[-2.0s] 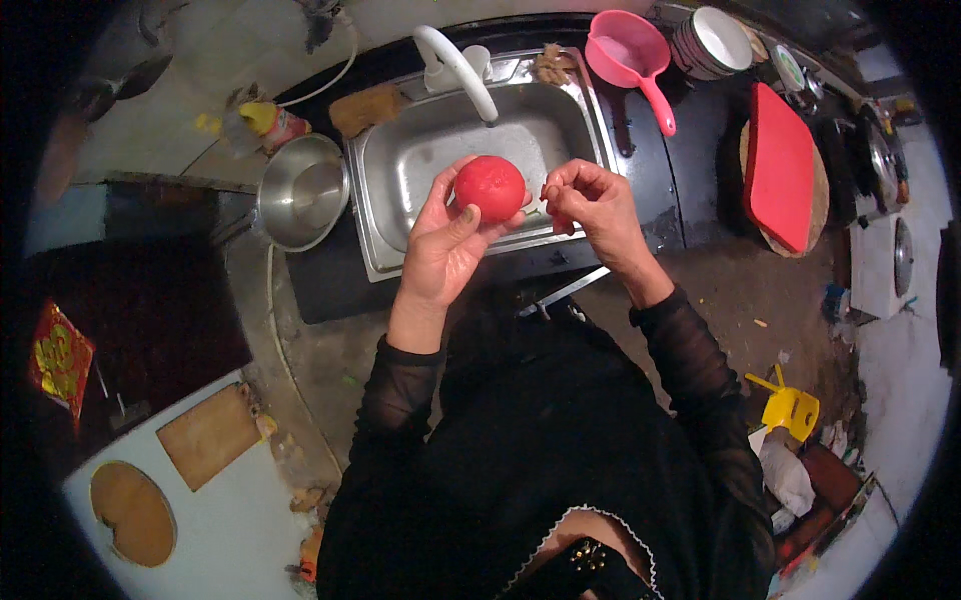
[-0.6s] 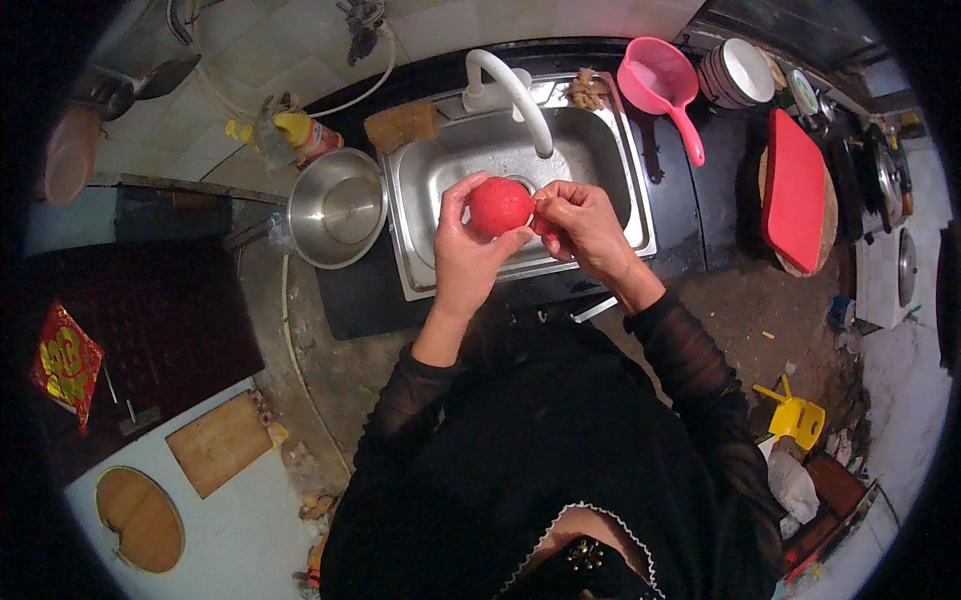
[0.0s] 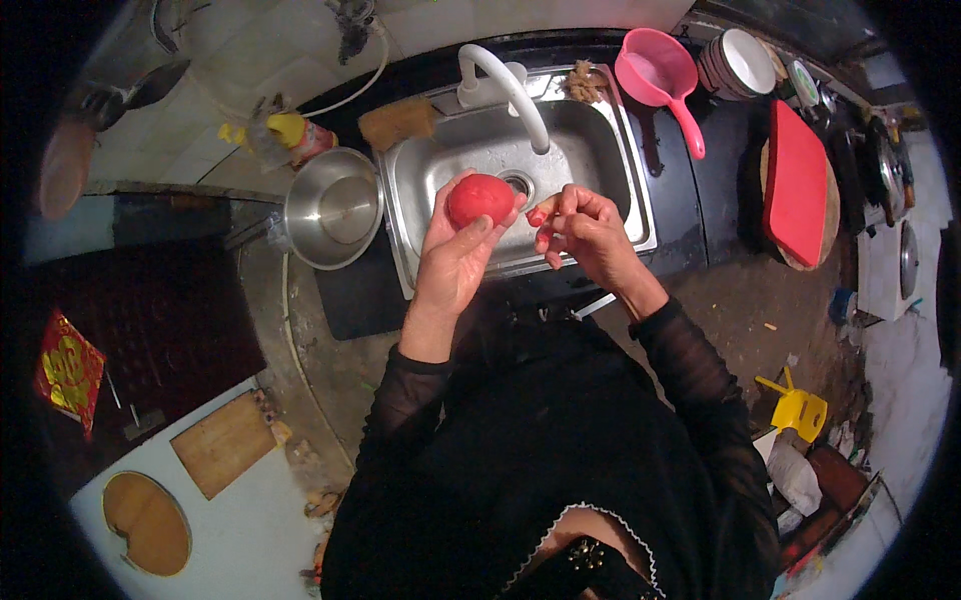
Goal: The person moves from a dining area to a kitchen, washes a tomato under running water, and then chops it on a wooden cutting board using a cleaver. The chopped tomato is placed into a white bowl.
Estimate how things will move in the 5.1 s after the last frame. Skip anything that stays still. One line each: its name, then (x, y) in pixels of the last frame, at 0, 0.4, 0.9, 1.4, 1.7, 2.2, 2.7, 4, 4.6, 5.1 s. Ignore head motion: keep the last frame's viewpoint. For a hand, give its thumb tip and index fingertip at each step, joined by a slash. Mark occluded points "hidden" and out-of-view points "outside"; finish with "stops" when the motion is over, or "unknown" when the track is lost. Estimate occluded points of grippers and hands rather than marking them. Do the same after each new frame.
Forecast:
red tomato: (480, 202) (491, 204) (501, 205) (485, 201) (485, 206) (487, 209) (494, 214) (491, 217) (475, 214) (481, 215)
left hand: (488, 216)/(474, 171) (518, 232)/(473, 173) (513, 231)/(504, 183) (483, 208)/(474, 177) (502, 226)/(464, 185) (515, 238)/(475, 186) (515, 241)/(484, 191) (516, 243)/(477, 194) (475, 226)/(462, 186) (501, 243)/(471, 188)
right hand: (558, 209)/(556, 214) (522, 211)/(528, 222) (532, 215)/(529, 221) (541, 217)/(537, 221) (526, 213)/(533, 217) (518, 218)/(521, 222) (521, 223)/(523, 228) (516, 222)/(519, 233) (528, 215)/(531, 222) (513, 223)/(515, 230)

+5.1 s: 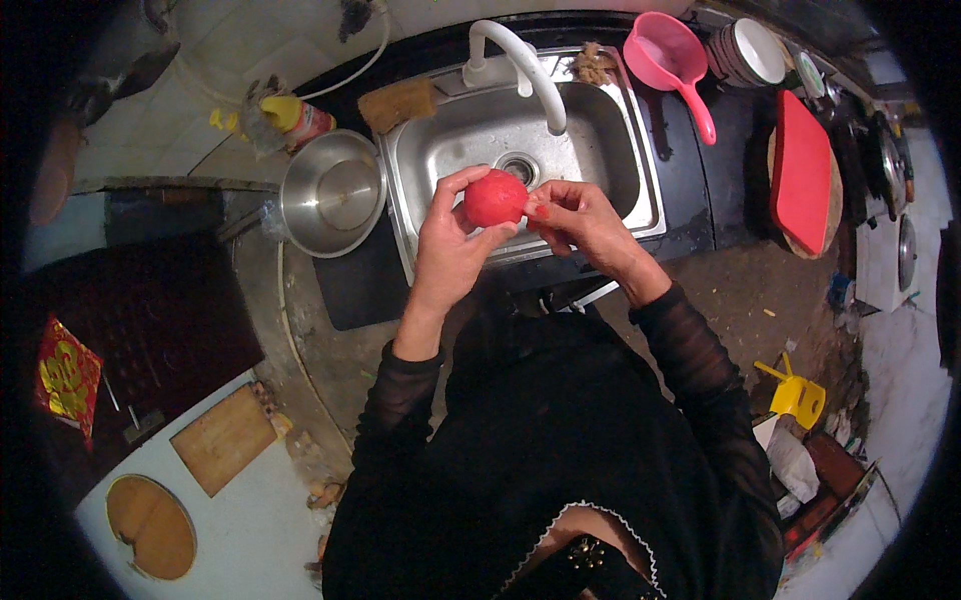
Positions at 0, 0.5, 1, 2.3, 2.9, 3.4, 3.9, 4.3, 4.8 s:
red tomato: (495, 198) (500, 201) (481, 192) (482, 199) (494, 211) (505, 222) (495, 210) (500, 220) (488, 209)
left hand: (516, 227)/(484, 169) (519, 224)/(486, 172) (468, 202)/(471, 167) (499, 214)/(473, 169) (520, 239)/(496, 177) (528, 252)/(508, 190) (511, 234)/(494, 182) (516, 243)/(505, 195) (517, 216)/(482, 176)
right hand: (528, 206)/(530, 213) (532, 206)/(534, 212) (543, 193)/(545, 202) (554, 197)/(560, 198) (525, 219)/(528, 202) (546, 193)/(547, 191) (522, 214)/(531, 205) (528, 219)/(534, 213) (537, 222)/(533, 227)

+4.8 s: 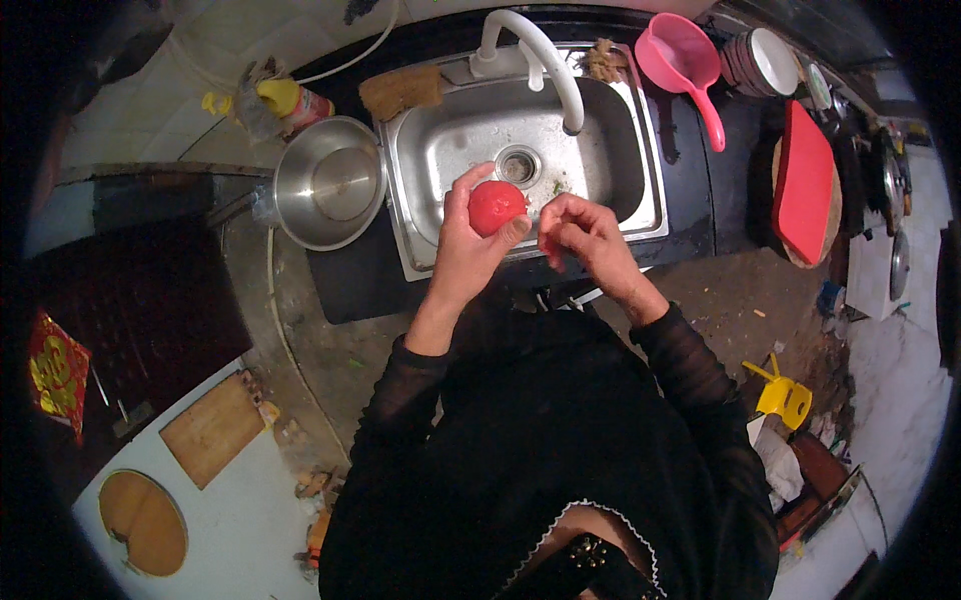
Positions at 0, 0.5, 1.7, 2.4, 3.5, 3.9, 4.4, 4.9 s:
red tomato: (497, 208) (504, 202) (498, 209) (506, 217) (477, 197) (466, 206) (478, 187) (540, 155)
left hand: (528, 218)/(491, 172) (529, 230)/(495, 173) (524, 238)/(491, 174) (522, 249)/(508, 187) (444, 187)/(486, 184) (444, 194)/(472, 185) (457, 179)/(479, 172) (539, 147)/(532, 136)
right hand: (547, 225)/(543, 230) (532, 206)/(539, 217) (528, 212)/(535, 227) (536, 221)/(538, 233) (541, 193)/(540, 161) (549, 147)/(545, 137) (539, 141)/(528, 141) (553, 161)/(565, 159)

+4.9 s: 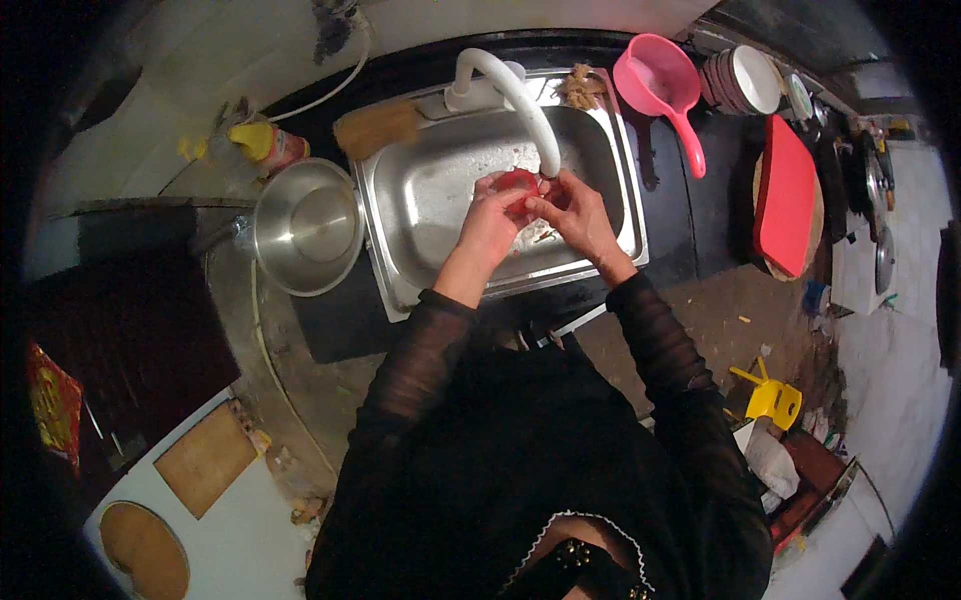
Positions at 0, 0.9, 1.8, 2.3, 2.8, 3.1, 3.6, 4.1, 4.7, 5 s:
red tomato: (517, 193) (504, 202) (500, 204) (496, 208) (499, 220) (502, 223) (507, 222) (504, 228) (506, 242) (505, 253)
left hand: (515, 185)/(507, 172) (515, 201)/(501, 173) (470, 169)/(509, 182) (472, 179)/(500, 191) (475, 183)/(509, 198) (465, 187)/(501, 196) (477, 194)/(508, 201) (467, 191)/(511, 209) (481, 196)/(523, 229) (488, 205)/(529, 240)
right hand: (530, 200)/(541, 195) (525, 204)/(531, 215) (532, 216)/(528, 218) (519, 217)/(524, 210) (542, 210)/(541, 215) (522, 230)/(529, 213) (534, 218)/(535, 210) (532, 229)/(533, 219) (535, 232)/(538, 224) (541, 226)/(543, 223)

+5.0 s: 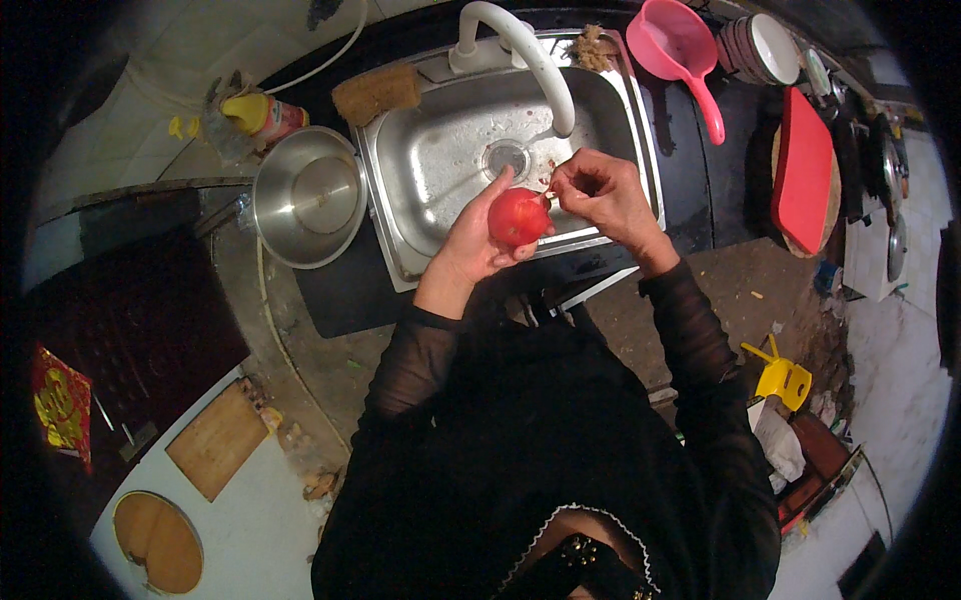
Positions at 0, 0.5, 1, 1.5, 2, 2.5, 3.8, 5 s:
left hand: (500, 166)/(543, 203) (497, 179)/(525, 191) (484, 167)/(525, 190) (487, 167)/(530, 197) (491, 194)/(529, 194) (534, 233)/(519, 181) (524, 238)/(519, 199) (519, 233)/(512, 189)
right hand: (556, 188)/(558, 185) (552, 203)/(547, 189) (552, 211)/(550, 200) (552, 221)/(555, 209) (563, 206)/(559, 201) (547, 214)/(545, 194) (541, 214)/(545, 203) (549, 208)/(548, 191)

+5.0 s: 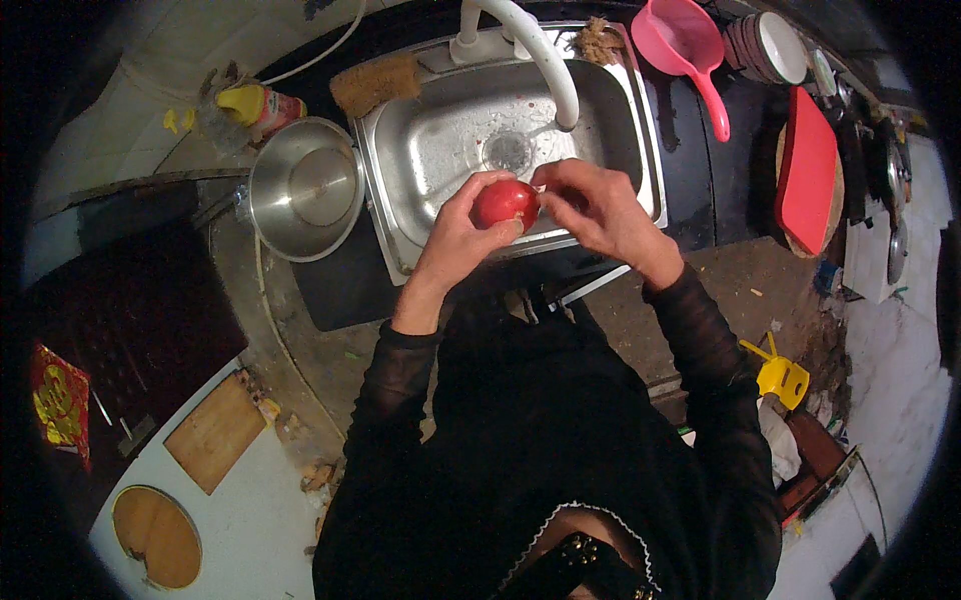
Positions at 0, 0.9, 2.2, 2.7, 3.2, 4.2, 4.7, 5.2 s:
red tomato: (506, 206) (510, 215) (507, 204) (507, 205) (517, 209) (507, 196) (512, 196) (499, 175)
left hand: (520, 228)/(513, 182) (519, 242)/(522, 188) (516, 228)/(505, 177) (524, 227)/(513, 182) (530, 230)/(523, 190) (519, 216)/(506, 174) (520, 221)/(505, 169) (510, 187)/(493, 147)
right hand: (551, 202)/(550, 186) (569, 176)/(570, 165) (548, 208)/(548, 186) (546, 215)/(546, 201) (545, 222)/(551, 208) (538, 207)/(544, 191) (546, 165)/(547, 161) (536, 162)/(529, 154)

